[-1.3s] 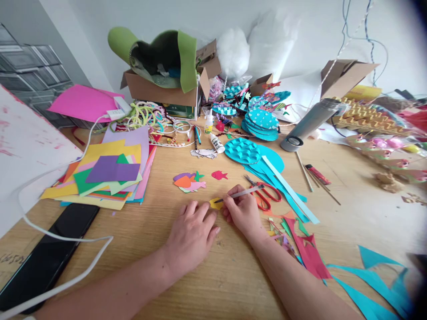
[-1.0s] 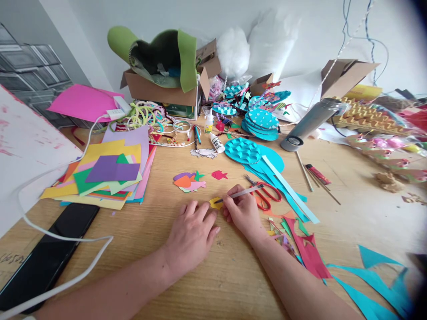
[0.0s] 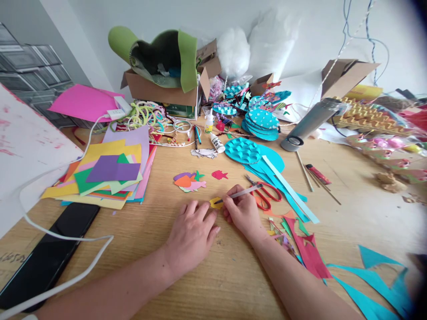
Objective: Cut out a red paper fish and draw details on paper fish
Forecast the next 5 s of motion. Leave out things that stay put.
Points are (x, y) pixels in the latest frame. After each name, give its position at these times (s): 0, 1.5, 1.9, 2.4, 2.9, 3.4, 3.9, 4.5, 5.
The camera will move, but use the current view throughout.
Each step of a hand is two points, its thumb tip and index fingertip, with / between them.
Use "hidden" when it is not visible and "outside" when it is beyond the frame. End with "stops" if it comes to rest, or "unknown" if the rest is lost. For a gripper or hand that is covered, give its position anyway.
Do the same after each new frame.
gray pen with black tip: (238, 194) (236, 195) (236, 195) (237, 194) (250, 192) (239, 193) stops
right hand: (222, 198)/(227, 199) (222, 198)/(226, 200) (221, 199)/(226, 201) (221, 198)/(227, 200) (232, 188)/(238, 195) (222, 192)/(227, 197) (220, 193)/(224, 198) (222, 194)/(225, 198) (222, 195)/(226, 198)

